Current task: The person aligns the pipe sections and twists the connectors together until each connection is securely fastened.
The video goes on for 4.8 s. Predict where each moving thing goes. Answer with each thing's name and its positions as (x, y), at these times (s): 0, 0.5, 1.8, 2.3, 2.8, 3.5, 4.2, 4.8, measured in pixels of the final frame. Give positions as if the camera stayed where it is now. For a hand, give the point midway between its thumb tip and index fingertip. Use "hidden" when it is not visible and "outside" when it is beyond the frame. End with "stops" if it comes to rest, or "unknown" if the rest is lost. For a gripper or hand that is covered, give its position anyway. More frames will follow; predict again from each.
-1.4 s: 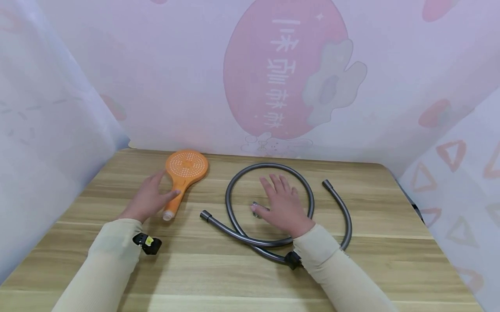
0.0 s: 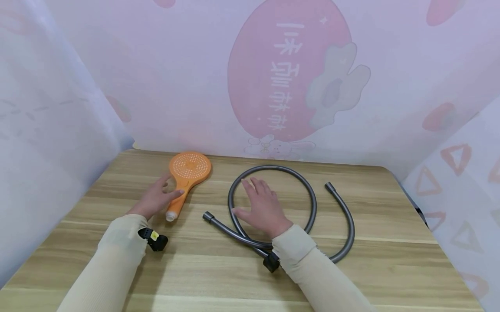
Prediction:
right hand: (229, 194) (225, 195) (207, 201) (202, 202) (198, 206) (195, 210) (197, 211) (199, 217)

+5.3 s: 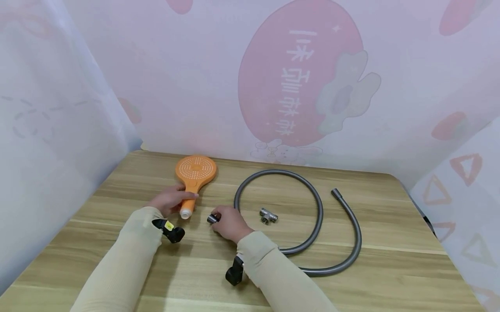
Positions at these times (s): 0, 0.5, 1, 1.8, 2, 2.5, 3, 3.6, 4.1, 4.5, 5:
orange shower head: (194, 180) (194, 180) (192, 179) (189, 172) (189, 171) (194, 169) (194, 165) (195, 160) (194, 158) (189, 159) (185, 157)
left hand: (186, 192) (186, 191) (184, 191) (184, 185) (184, 185) (184, 183) (184, 179) (189, 178) (190, 178) stops
right hand: (204, 219) (204, 216) (204, 214) (205, 209) (207, 208) (208, 207) (209, 206) (210, 207) (212, 206) stops

